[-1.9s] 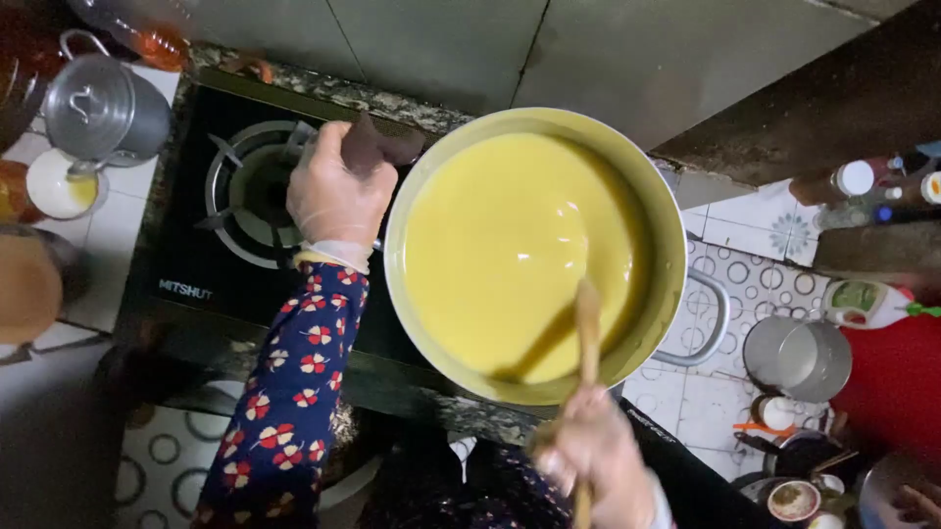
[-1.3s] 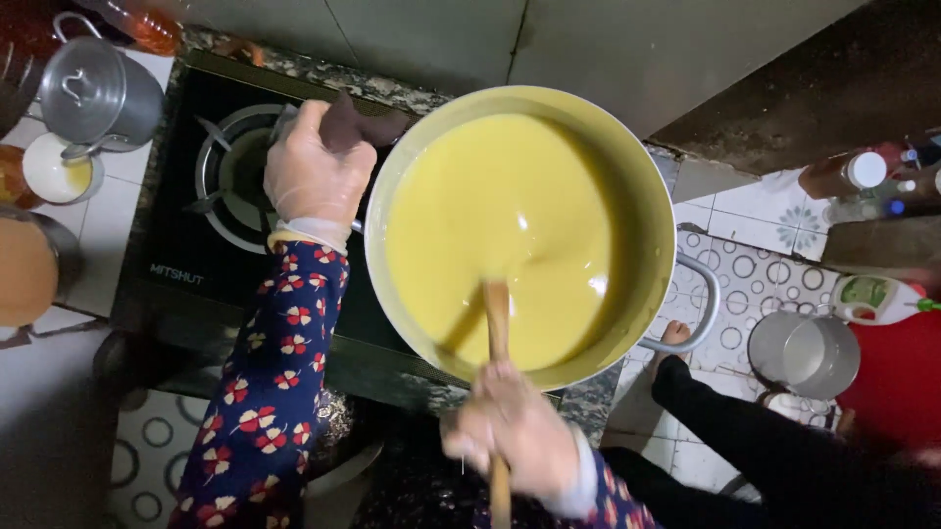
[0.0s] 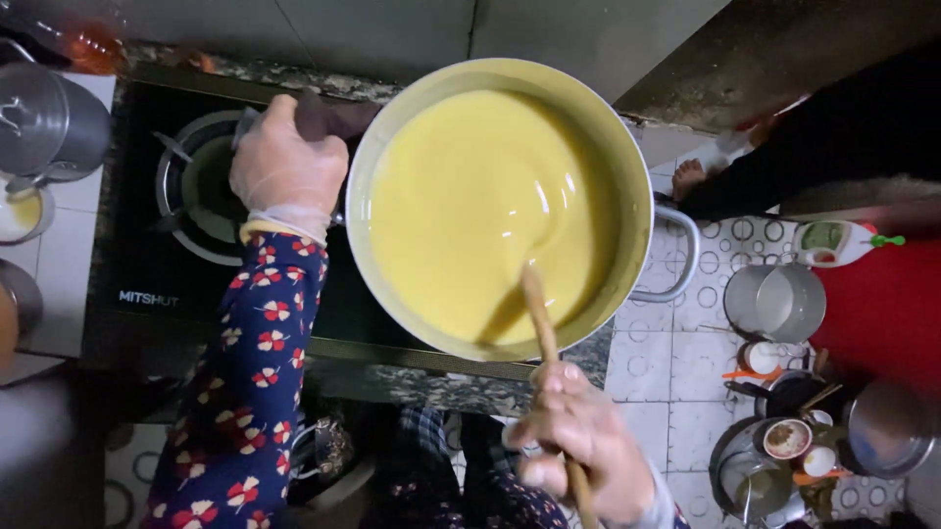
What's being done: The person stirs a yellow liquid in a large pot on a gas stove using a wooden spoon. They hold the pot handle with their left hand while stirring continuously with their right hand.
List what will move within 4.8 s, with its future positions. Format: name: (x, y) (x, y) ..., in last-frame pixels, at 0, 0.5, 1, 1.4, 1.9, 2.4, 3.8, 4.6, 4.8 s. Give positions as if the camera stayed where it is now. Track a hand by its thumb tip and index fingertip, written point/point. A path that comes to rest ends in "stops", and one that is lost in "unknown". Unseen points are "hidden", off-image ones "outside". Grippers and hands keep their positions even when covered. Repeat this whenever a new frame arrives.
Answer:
wooden spoon: (553, 367) (526, 317) (531, 312) (520, 303) (557, 335) (546, 328) (492, 306) (498, 356) (496, 308)
right hand: (530, 466)/(526, 456) (485, 388)/(490, 417) (482, 394)/(487, 416) (488, 388)/(494, 359) (512, 403)/(517, 408) (496, 370)/(506, 408) (439, 366)/(451, 393) (444, 446)/(449, 447) (441, 363)/(454, 394)

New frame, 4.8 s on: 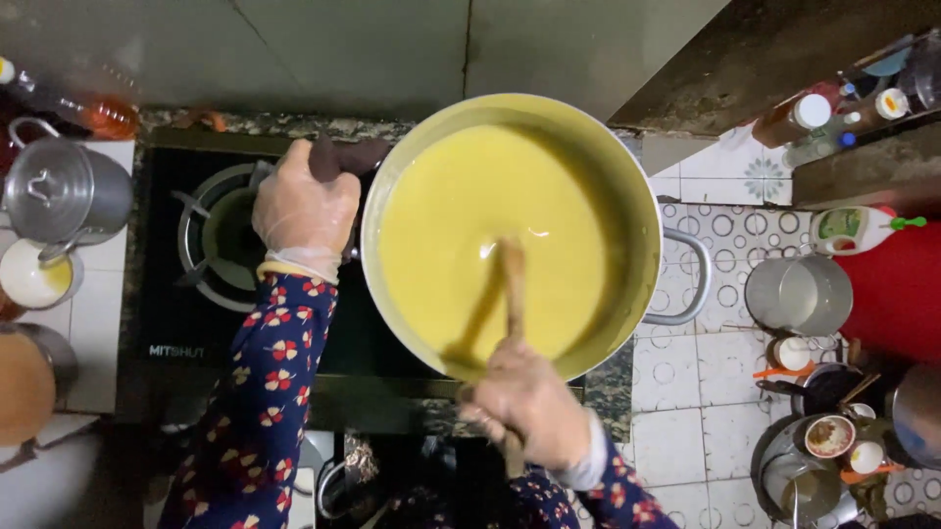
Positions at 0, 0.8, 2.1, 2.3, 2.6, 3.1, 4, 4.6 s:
wooden spoon: (515, 341) (537, 392) (565, 350) (550, 397) (560, 350) (572, 369) (526, 335) (551, 354)
right hand: (466, 402)/(480, 430) (505, 504)/(504, 499) (517, 425)/(521, 426) (554, 417)/(566, 423) (496, 410)/(498, 425) (491, 436)/(494, 432) (459, 396)/(473, 407) (476, 422)/(503, 440)

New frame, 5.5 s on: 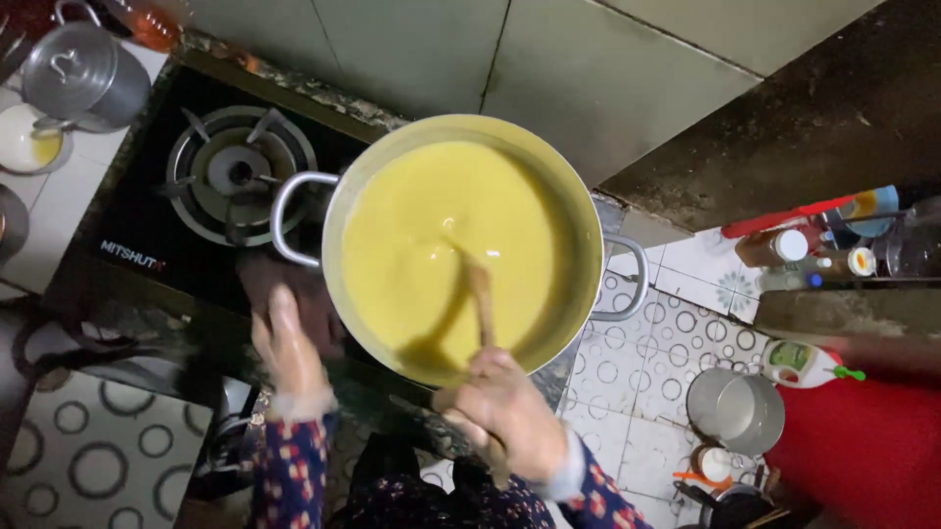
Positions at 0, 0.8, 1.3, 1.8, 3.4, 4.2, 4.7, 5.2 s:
wooden spoon: (488, 353) (472, 392) (359, 350) (342, 354) (424, 347) (410, 299) (431, 325) (425, 353)
dark brown cloth: (290, 294) (348, 380) (348, 380) (348, 380) hidden hidden hidden hidden
left hand: (279, 291)/(256, 317) (395, 443)/(362, 388) (322, 411)/(345, 388) (303, 411)/(337, 393) (397, 365)/(420, 373) (398, 332)/(410, 339) (383, 338)/(374, 348) (408, 364)/(414, 391)
right hand: (453, 406)/(452, 431) (446, 475)/(430, 473) (477, 509)/(475, 487) (699, 454)/(696, 424) outside/(560, 519) (509, 480)/(501, 478) (515, 479)/(508, 475) (527, 475)/(520, 472)

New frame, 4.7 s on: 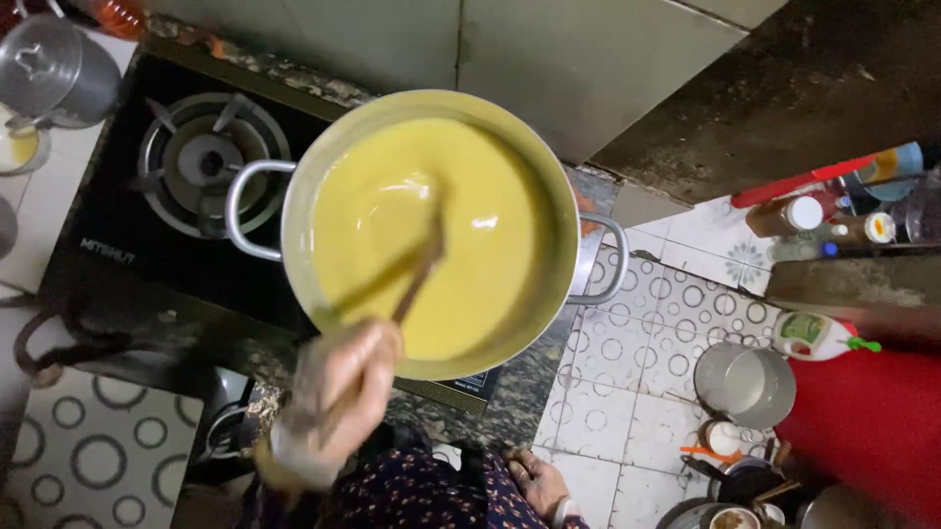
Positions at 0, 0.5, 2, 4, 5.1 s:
wooden spoon: (394, 320) (390, 349) (417, 386) (445, 397) (380, 301)
dark brown cloth: hidden hidden hidden (243, 313) (294, 159)
left hand: (343, 335)/(335, 345) (369, 361)/(380, 387) (422, 438)/(417, 445) (232, 272)/(241, 246) (299, 168)/(286, 141)
right hand: (513, 463)/(507, 459) (525, 459)/(519, 456) (484, 515)/(504, 453) (409, 469)/(433, 440) (343, 389)/(355, 403)

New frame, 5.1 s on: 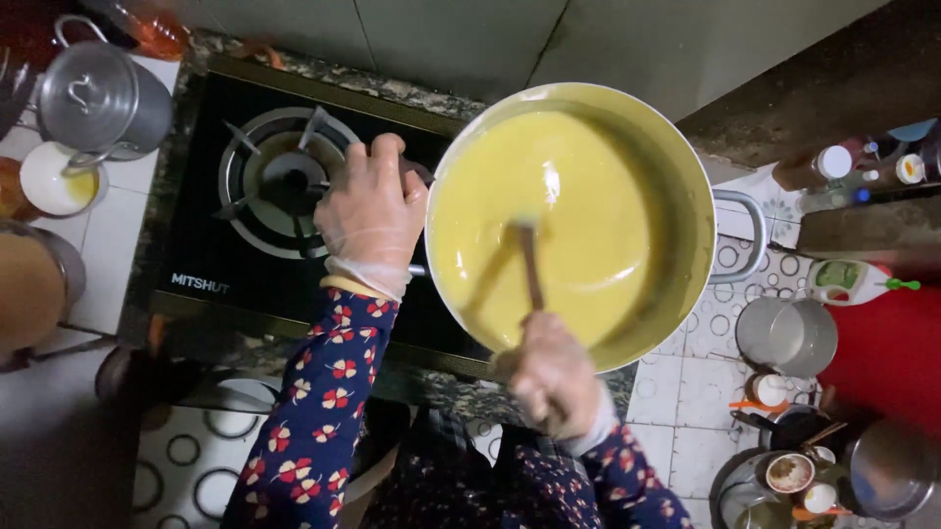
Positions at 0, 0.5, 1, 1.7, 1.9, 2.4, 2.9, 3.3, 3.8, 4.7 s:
wooden spoon: (537, 309) (578, 297) (633, 309) (566, 319) (625, 379) (548, 395) (523, 373) (593, 400) (693, 371) (732, 295)
dark brown cloth: (412, 172) (406, 188) (392, 200) (396, 198) (399, 195) (407, 201) (399, 208) (388, 208) (382, 261) (391, 305)
left hand: (411, 179)/(397, 154) (411, 188)/(389, 182) (396, 199)/(369, 200) (401, 199)/(375, 199) (409, 200)/(387, 196) (411, 202)/(394, 197) (421, 197)/(395, 200) (407, 196)/(387, 203) (389, 253)/(375, 261) (395, 288)/(382, 290)
right hand: (527, 402)/(527, 412) (568, 372)/(576, 397) (656, 404)/(626, 406) (570, 414)/(578, 411) (637, 457)/(623, 478) (556, 501)/(536, 476) (510, 433)/(519, 452) (607, 492)/(594, 504) (713, 444)/(682, 420) (742, 376)/(699, 378)

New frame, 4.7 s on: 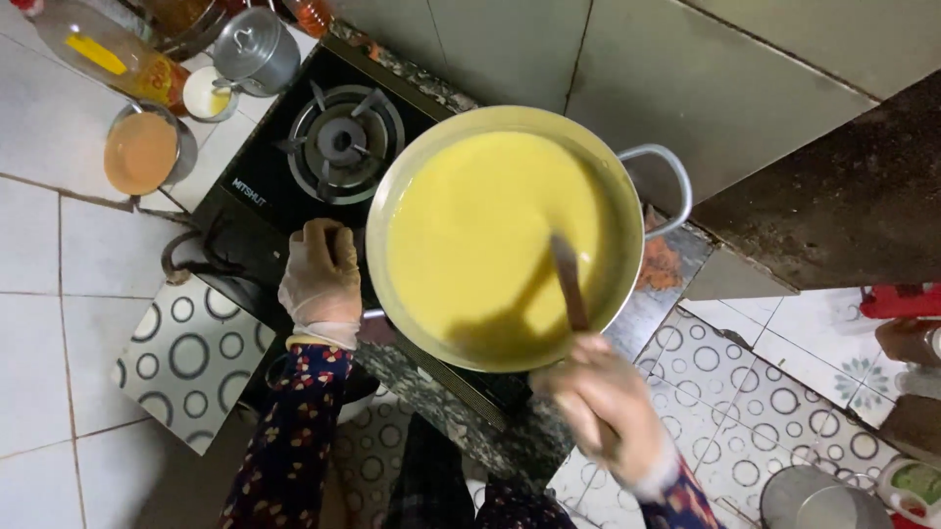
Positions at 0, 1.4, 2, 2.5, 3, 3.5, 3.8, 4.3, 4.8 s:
wooden spoon: (581, 326) (554, 307) (596, 322) (582, 313) (572, 320) (545, 301) (500, 373) (516, 373) (513, 374)
right hand: (547, 398)/(525, 395) (539, 363)/(511, 357) (582, 374)/(551, 373) (564, 375)/(538, 362) (560, 376)/(535, 361) (514, 358)/(494, 356) (482, 434)/(467, 433) (515, 440)/(490, 436) (510, 442)/(489, 440)

